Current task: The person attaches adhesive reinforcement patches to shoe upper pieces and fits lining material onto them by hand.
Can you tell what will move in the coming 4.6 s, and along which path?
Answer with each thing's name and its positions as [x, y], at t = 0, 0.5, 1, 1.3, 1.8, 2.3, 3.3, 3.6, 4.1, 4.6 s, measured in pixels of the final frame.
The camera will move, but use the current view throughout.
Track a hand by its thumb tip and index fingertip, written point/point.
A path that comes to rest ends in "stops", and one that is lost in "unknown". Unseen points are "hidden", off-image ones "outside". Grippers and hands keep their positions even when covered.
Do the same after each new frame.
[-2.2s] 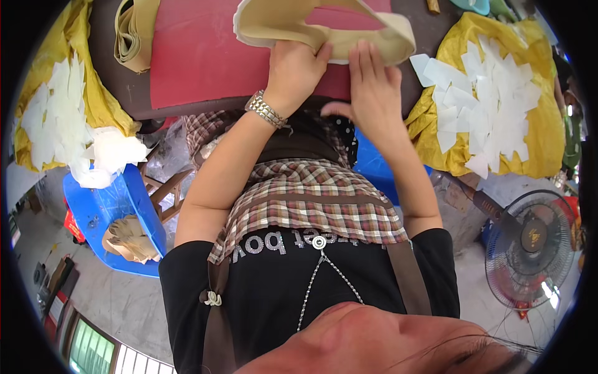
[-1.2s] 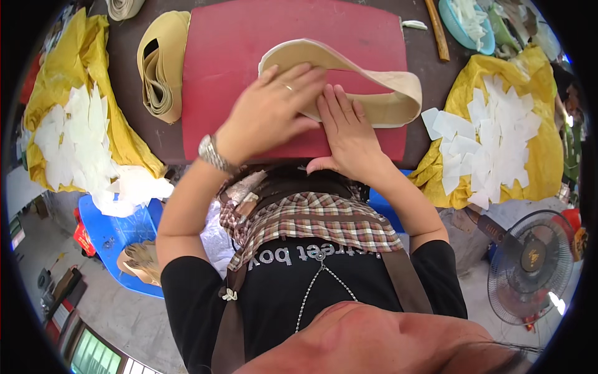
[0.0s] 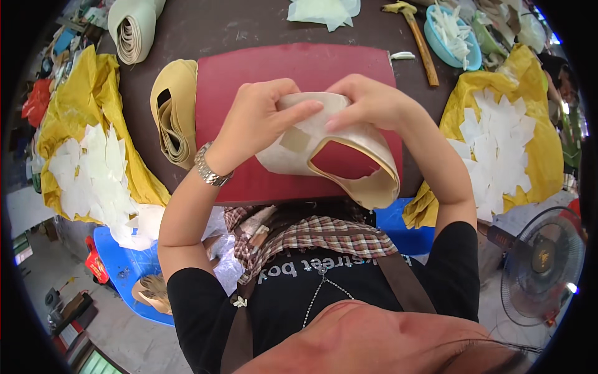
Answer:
cream shoe upper with tan lining: [327, 145] [266, 83] outside outside stops
bunch of translucent toe patches: [323, 9] [323, 9] [323, 9] [323, 9] outside [360, 19] [317, 1] [317, 19] outside [307, 13]
white shoe upper: hidden hidden hidden hidden hidden [130, 34] [332, 107] stops
translucent toe patch: hidden hidden hidden hidden hidden hidden hidden hidden [458, 20] [361, 29]
left hand: [312, 103]/[295, 106] [187, 49]/[175, 66] [146, 70]/[142, 68] [138, 65]/[132, 63] [119, 55]/[118, 54] [137, 61]/[135, 61] [311, 27]/[309, 16] [324, 40]/[325, 24] [310, 11]/[308, 6] [337, 52]/[335, 32]
right hand: [322, 122]/[318, 116] [336, 96]/[335, 87] outside [310, 1]/outside outside [399, 16]/[387, 10] [380, 11]/outside [337, 25]/[335, 18] [463, 30]/[456, 26] [383, 43]/[374, 36]

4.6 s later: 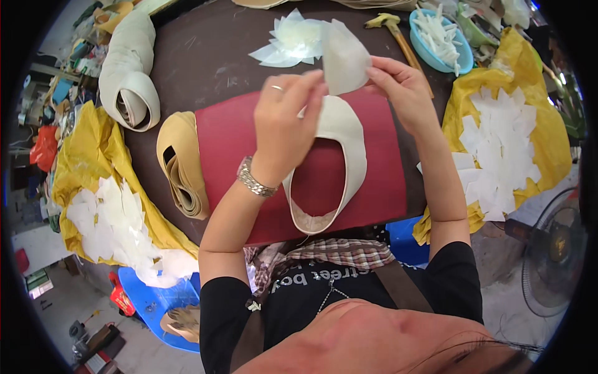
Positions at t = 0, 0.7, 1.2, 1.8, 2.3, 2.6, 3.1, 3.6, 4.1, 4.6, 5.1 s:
white shoe upper: [327, 161] [327, 161] [327, 161] [327, 161] [318, 191] [316, 192] [315, 206] [312, 159] stops
translucent toe patch: [345, 58] [340, 52] [400, 82] [345, 116] [312, 150] [309, 149] [300, 168] [305, 114] stops
translucent white heel patch: hidden hidden hidden hidden hidden hidden hidden hidden hidden [471, 183] [490, 213]
left hand: [322, 93]/[316, 73] [327, 65]/[328, 59] [255, 66]/[240, 62] [315, 147]/[306, 123] [287, 147]/[290, 157] [279, 152]/[282, 161] [271, 188]/[263, 179] [248, 102]/[245, 90] [437, 211]/[445, 198] [464, 172]/[473, 159] [457, 172]/[461, 165]
right hand: [368, 71]/[358, 63] [348, 66]/[341, 59] [421, 93]/[419, 75] [359, 104]/[365, 102] [324, 139]/[329, 142] [317, 139]/[329, 145] [328, 167]/[334, 149] [480, 196]/[485, 192] [474, 178]/[479, 176] [469, 174]/[473, 170] [497, 225]/[500, 225]

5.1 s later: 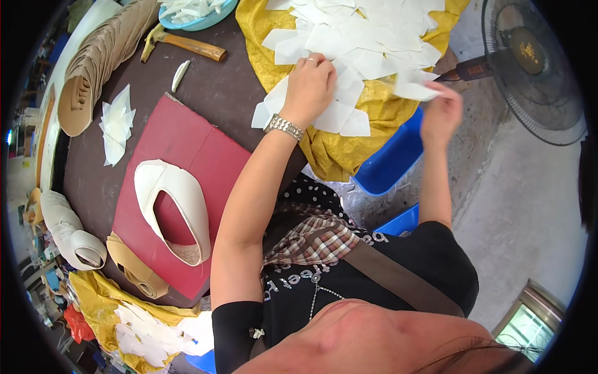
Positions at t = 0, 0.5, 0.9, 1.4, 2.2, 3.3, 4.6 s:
white shoe upper: [172, 209] [172, 209] [152, 205] [122, 222] [144, 197] [123, 228] [123, 228]
translucent white heel patch: [414, 86] [271, 147] [218, 200] [164, 214] [168, 214] hidden hidden
small white foam strip: [181, 76] [181, 76] [181, 76] [181, 76] [181, 76] [165, 123] [224, 119]
small white foam strip: [178, 74] [178, 74] [178, 74] [178, 74] [178, 74] [148, 123] [162, 103]
left hand: [333, 79]/[333, 69] [255, 146]/[253, 137] [192, 243]/[180, 226] [158, 239]/[148, 213] [165, 224]/[160, 215] [129, 138]/[139, 126] [195, 132]/[201, 116]
right hand: [435, 91]/[438, 89] [289, 131]/[279, 118] [217, 201]/[207, 195] [165, 214]/[158, 206] [169, 209]/[159, 160] [141, 133]/[143, 126] [198, 108]/[197, 105]

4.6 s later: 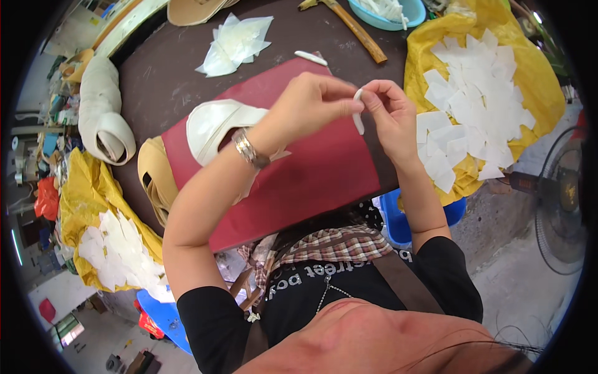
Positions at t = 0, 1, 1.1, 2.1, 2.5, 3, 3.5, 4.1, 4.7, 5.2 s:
white shoe upper: [229, 138] [234, 161] [235, 161] [235, 154] [237, 153] [265, 141] [276, 167] [253, 166] [285, 142] [285, 142]
translucent white heel patch: hidden [265, 163] [257, 162] [256, 178] [259, 180] [276, 169] [279, 195] [238, 184] hidden hidden
small white foam strip: [358, 110] [262, 191] [251, 182] [248, 154] [249, 155] [265, 141] [258, 156] hidden hidden hidden
tan shoe lining: hidden hidden hidden hidden hidden hidden [156, 177] [156, 177] [154, 210] [117, 218]
stack of tan shoe linings: [157, 178] [157, 178] [157, 178] [157, 178] [157, 178] [157, 178] [157, 178] [157, 178] [157, 178] [156, 197]
left hand: [356, 108]/[357, 97] [250, 167]/[239, 153] [245, 168]/[238, 154] [242, 167]/[240, 155] [245, 173]/[242, 156] [254, 165]/[250, 150] [257, 186]/[251, 174] [216, 168]/[203, 150] [159, 239]/[162, 237] [99, 239]/[103, 231]
right hand: [366, 91]/[364, 88] [274, 187]/[275, 178] [263, 179]/[266, 170] [257, 153]/[260, 148] [254, 151]/[261, 142] [284, 143]/[288, 132] [283, 192]/[273, 184] [329, 209]/[317, 162] [193, 217]/[196, 207] [179, 209]/[182, 211]

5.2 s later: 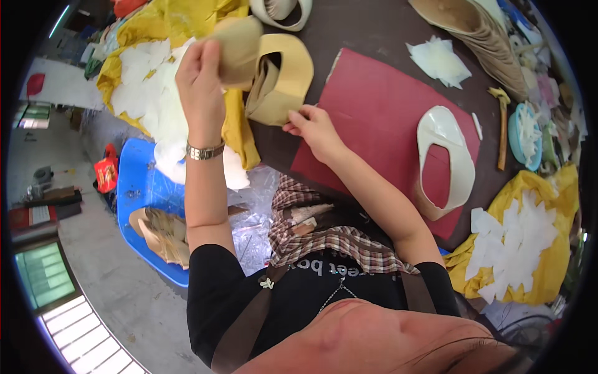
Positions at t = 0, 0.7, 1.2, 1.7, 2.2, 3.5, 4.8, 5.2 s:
white shoe upper: [444, 159] [444, 159] [449, 197] [439, 184] [412, 199] [388, 115] [409, 148] [423, 176]
tan shoe lining: [235, 51] [376, 147] [383, 150] [400, 160] [384, 180] [368, 135] [404, 156] [428, 161]
left hand: [210, 43]/[221, 42] [366, 176]/[373, 167] [395, 176]/[404, 172] [416, 184]/[433, 193] [388, 245]/[391, 239] [364, 186]/[387, 179] [337, 240]/[377, 192] [437, 179]/[447, 145]
right hand: [291, 109]/[286, 112] [392, 192]/[397, 187] [438, 224]/[434, 211] [432, 206]/[427, 189] [396, 236]/[398, 214] [412, 161]/[415, 147] [425, 152]/[425, 144] [445, 157]/[440, 151]

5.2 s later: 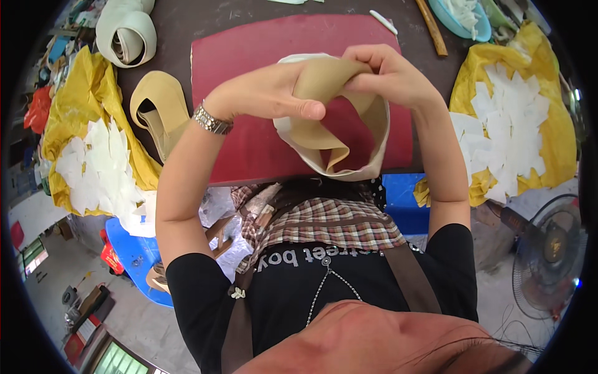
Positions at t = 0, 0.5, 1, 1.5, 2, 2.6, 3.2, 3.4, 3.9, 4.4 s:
white shoe upper: [332, 120] [326, 91] [332, 96] [329, 96] [317, 137] [309, 131] [319, 133] [321, 132] [324, 131] [328, 135]
tan shoe lining: [332, 98] [317, 96] [323, 105] [308, 102] [308, 140] [304, 153] [318, 131] [321, 131] [325, 130] [328, 132]
left hand: [328, 124]/[345, 68] [320, 95]/[321, 79] [333, 118]/[324, 96] [324, 115]/[318, 97] [288, 138]/[262, 92] [292, 147]/[263, 83] [290, 150]/[295, 112] [290, 152]/[300, 105] [285, 145]/[301, 86] [289, 137]/[320, 83]
right hand: [348, 83]/[338, 80] [392, 131]/[382, 112] [388, 136]/[385, 110] [374, 130]/[346, 106] [290, 105]/[266, 84] [299, 134]/[307, 126] [295, 90]/[314, 77] [319, 109]/[338, 96] [320, 87]/[337, 89] [337, 105]/[347, 100]

